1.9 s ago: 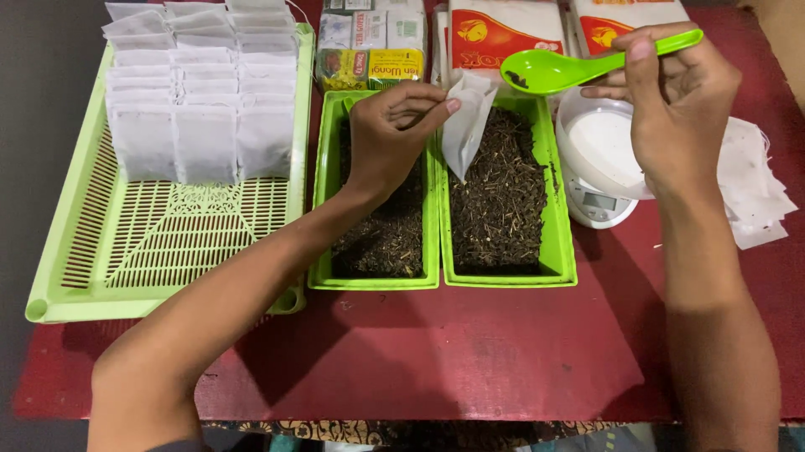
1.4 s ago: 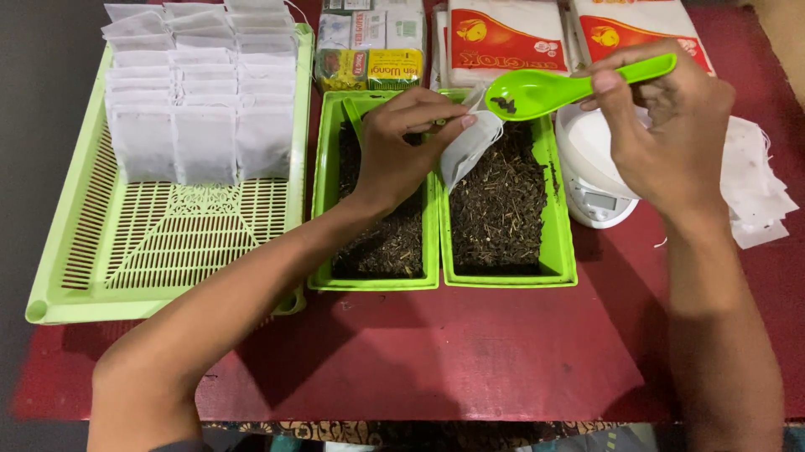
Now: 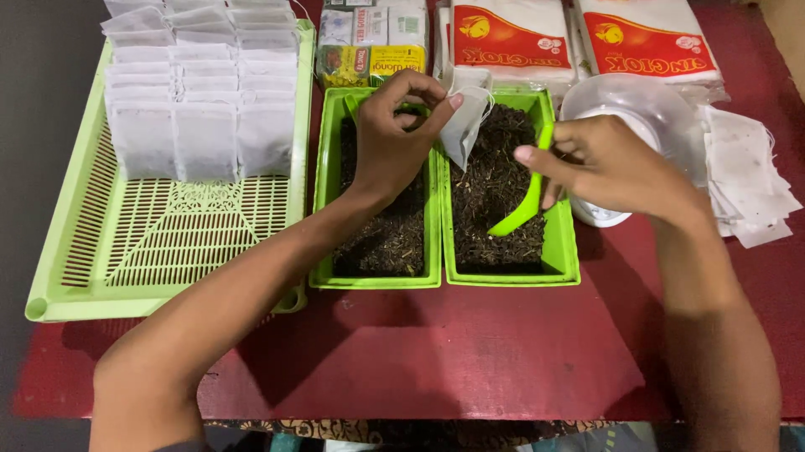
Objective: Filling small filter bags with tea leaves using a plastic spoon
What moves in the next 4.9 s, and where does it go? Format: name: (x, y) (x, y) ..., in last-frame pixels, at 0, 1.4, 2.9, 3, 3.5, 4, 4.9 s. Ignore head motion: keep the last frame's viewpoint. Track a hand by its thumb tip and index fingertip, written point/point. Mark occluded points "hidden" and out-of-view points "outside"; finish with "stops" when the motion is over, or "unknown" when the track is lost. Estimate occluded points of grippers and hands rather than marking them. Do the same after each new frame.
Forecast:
green plastic spoon: (532, 191) (543, 159) (545, 116) (543, 119) (546, 112) (534, 109) (536, 99)
right hand: (519, 163)/(557, 187) (531, 127)/(560, 125) (555, 114)/(564, 110) (556, 115)/(565, 113) (558, 100)/(578, 101) (547, 101)/(553, 103) (561, 79)/(557, 87)

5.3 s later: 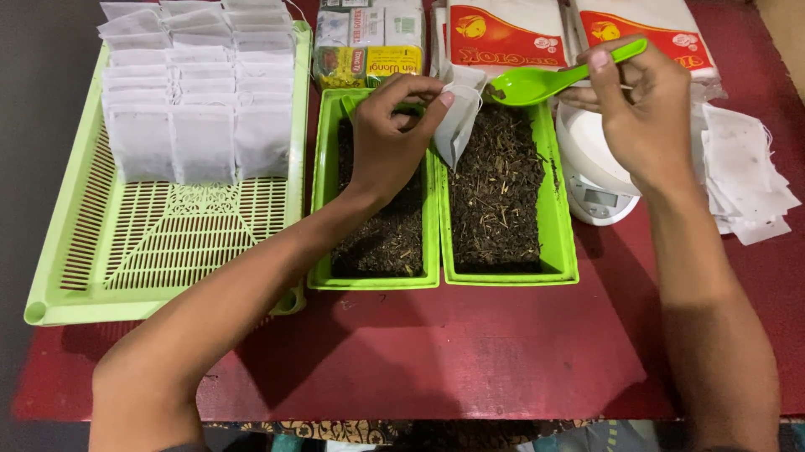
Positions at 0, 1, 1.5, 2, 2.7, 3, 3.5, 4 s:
green plastic spoon: (557, 79) (553, 78) (537, 76) (547, 73) (542, 94) (535, 93) (564, 68) (551, 135)
white filter bag: (458, 118) (462, 133) (463, 129) (464, 125) (458, 142) (462, 134) (467, 119) (466, 119)
left hand: (447, 97)/(446, 94) (459, 110)/(458, 101) (456, 108)/(455, 98) (454, 106)/(453, 100) (464, 113)/(461, 112) (463, 111)/(458, 107) (457, 106)/(447, 103) (452, 104)/(453, 88)
right hand: (593, 55)/(586, 57) (590, 66)/(584, 59) (558, 94)/(554, 80) (575, 85)/(577, 70) (585, 68)/(574, 67) (559, 89)/(555, 80) (591, 68)/(589, 55) (567, 106)/(579, 107)

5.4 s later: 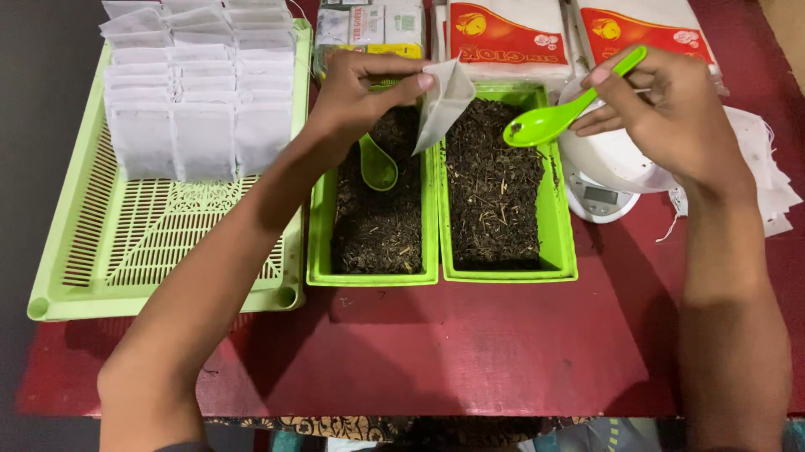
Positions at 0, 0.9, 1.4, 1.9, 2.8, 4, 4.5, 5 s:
green plastic spoon: (566, 110) (545, 76) (562, 60) (543, 103) stops
white filter bag: (444, 103) (465, 126) (425, 67) (407, 59) (459, 109) (375, 90) (502, 105) (442, 85)
left hand: (431, 85)/(433, 67) (455, 104)/(454, 89) (407, 56)/(408, 42) (388, 40)/(388, 25) (440, 94)/(442, 83) (364, 64)/(360, 52) (494, 77)/(498, 60) (438, 65)/(440, 52)
right hand: (589, 78)/(584, 85) (576, 88)/(575, 76) (592, 64)/(586, 56) (560, 94)/(562, 91) (557, 95)/(562, 107) (558, 86)/(552, 94) stops

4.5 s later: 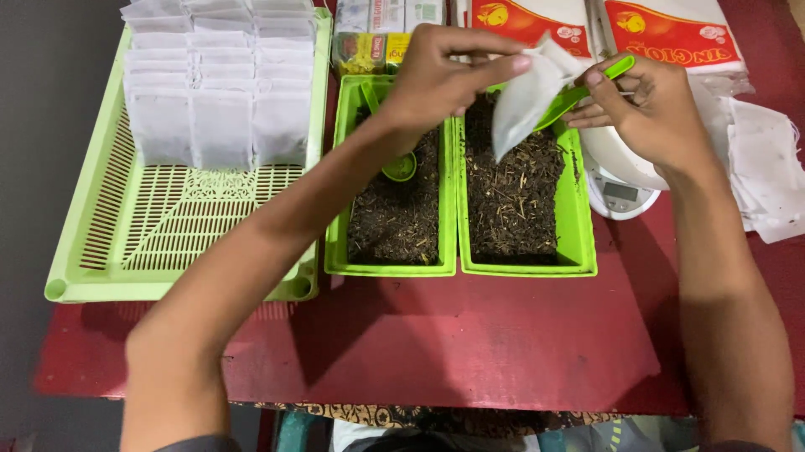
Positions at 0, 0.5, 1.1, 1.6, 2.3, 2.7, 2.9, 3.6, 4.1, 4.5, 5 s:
green plastic spoon: (569, 99) (564, 100) (560, 103) (559, 103) (586, 79) (608, 63) (604, 63) (565, 79) (569, 72) (574, 106) (548, 124)
white filter bag: (528, 95) (466, 75) (467, 86) (478, 96) (480, 92) (493, 119) (486, 118) (483, 121) (476, 116) (466, 100) (464, 84)
left hand: (522, 66)/(526, 49) (463, 54)/(465, 40) (458, 69)/(461, 48) (468, 79)/(468, 69) (464, 72)/(465, 61) (487, 95)/(478, 87) (486, 93)/(477, 90) (485, 95)/(479, 88) (467, 85)/(463, 88) (451, 73)/(456, 67) (440, 65)/(444, 61)
right hand: (586, 78)/(579, 86) (588, 75)/(582, 84) (582, 79)/(578, 89) (583, 80)/(580, 89) (627, 48)/(619, 55) (658, 29)/(650, 41) (652, 35)/(643, 42) (588, 79)/(590, 69) (599, 72)/(598, 62) (595, 90)/(591, 90) (558, 126)/(552, 110)

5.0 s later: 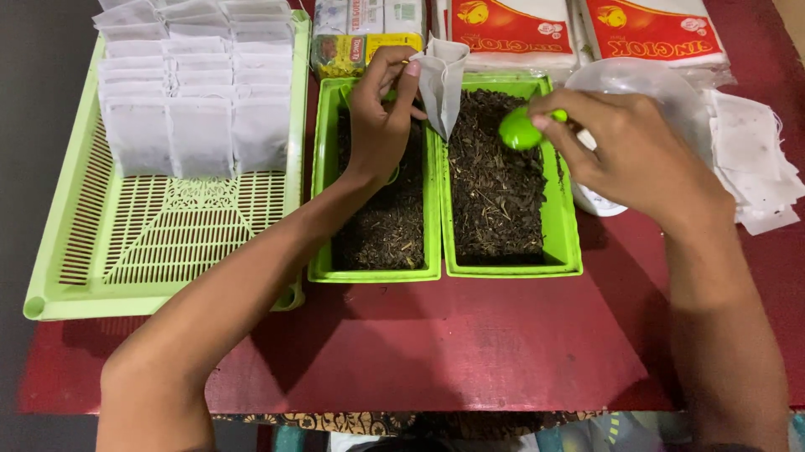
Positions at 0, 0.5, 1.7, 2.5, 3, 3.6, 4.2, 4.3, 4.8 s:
green plastic spoon: (527, 126) (500, 115) (559, 189) (519, 202) (517, 186) (576, 69) (533, 78) (530, 82) (531, 88)
white filter bag: (441, 87) (448, 91) (479, 117) (483, 129) (481, 124) (475, 127) stops
left hand: (416, 68)/(420, 64) (425, 75)/(429, 72) (458, 103)/(461, 86) (467, 114)/(468, 99) (465, 110)/(467, 99) (463, 104)/(463, 94) stops
right hand: (537, 127)/(531, 111) (516, 146)/(499, 127) (544, 168)/(577, 173) (520, 192)/(521, 196) (531, 165)/(517, 164) (618, 43)/(619, 47) (544, 107)/(542, 101) (542, 117)/(539, 113) (542, 128)/(542, 124)

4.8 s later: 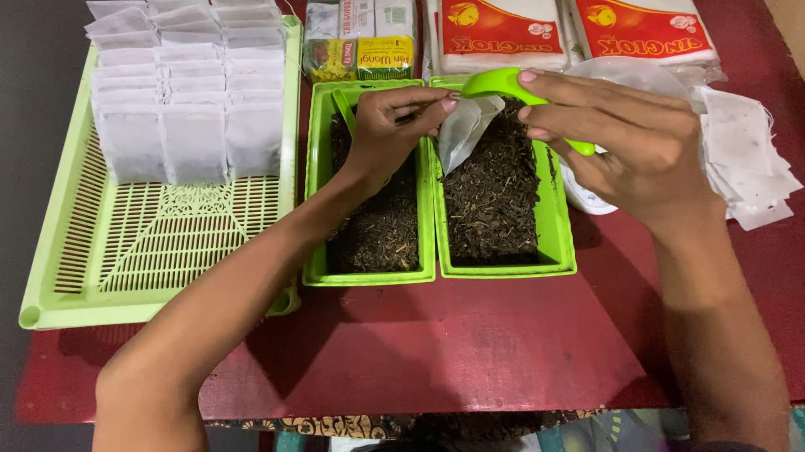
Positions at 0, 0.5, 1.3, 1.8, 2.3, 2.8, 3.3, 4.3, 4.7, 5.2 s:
green plastic spoon: (518, 88) (521, 90) (520, 85) (519, 86) (521, 85) (518, 88) (525, 82) (520, 123) (534, 170) (508, 174)
white filter bag: (465, 131) (466, 130) (469, 130) (470, 130) (469, 129) (469, 130) (470, 127) (448, 107) (454, 109) (449, 99)
left hand: (453, 104)/(455, 95) (451, 104)/(455, 93) (454, 107)/(458, 99) (455, 106)/(459, 99) (455, 107)/(459, 97) (454, 105)/(458, 99) (450, 101)/(456, 87) (431, 82)/(425, 77) (437, 88)/(442, 71) (428, 82)/(432, 61)
right hand: (531, 128)/(530, 124) (530, 130)/(528, 120) (532, 119)/(528, 115) (533, 120)/(528, 118) (536, 120)/(534, 118) (532, 124)/(528, 122) (537, 119)/(538, 114) (528, 140)/(516, 133) (517, 173)/(545, 152) (499, 130)/(508, 136)

